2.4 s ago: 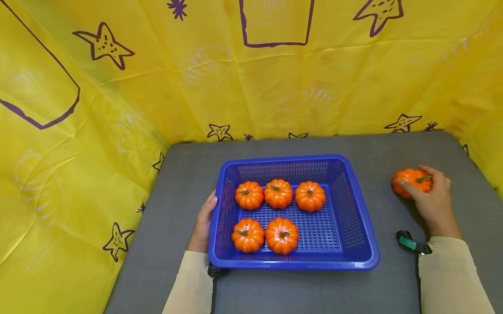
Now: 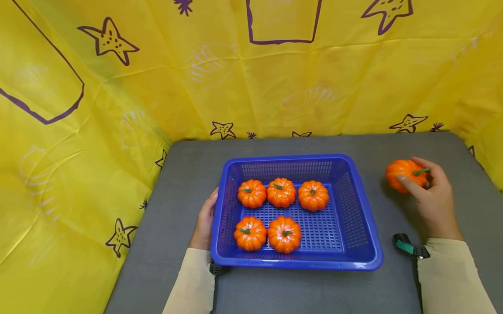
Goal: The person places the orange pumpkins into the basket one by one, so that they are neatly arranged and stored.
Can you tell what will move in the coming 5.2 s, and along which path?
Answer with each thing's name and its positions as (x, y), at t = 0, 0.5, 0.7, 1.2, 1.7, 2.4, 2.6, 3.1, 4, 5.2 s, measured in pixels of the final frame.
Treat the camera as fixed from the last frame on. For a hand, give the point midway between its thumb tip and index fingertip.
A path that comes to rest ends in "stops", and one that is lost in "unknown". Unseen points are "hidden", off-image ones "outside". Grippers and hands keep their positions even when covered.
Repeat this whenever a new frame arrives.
small orange pumpkin: (406, 176) (394, 173) (389, 173) (374, 180) (358, 191) (338, 203) (333, 206) (329, 213) (326, 225) (327, 229)
right hand: (407, 168) (394, 166) (390, 167) (373, 177) (356, 191) (333, 205) (328, 209) (321, 215) (314, 226) (316, 233)

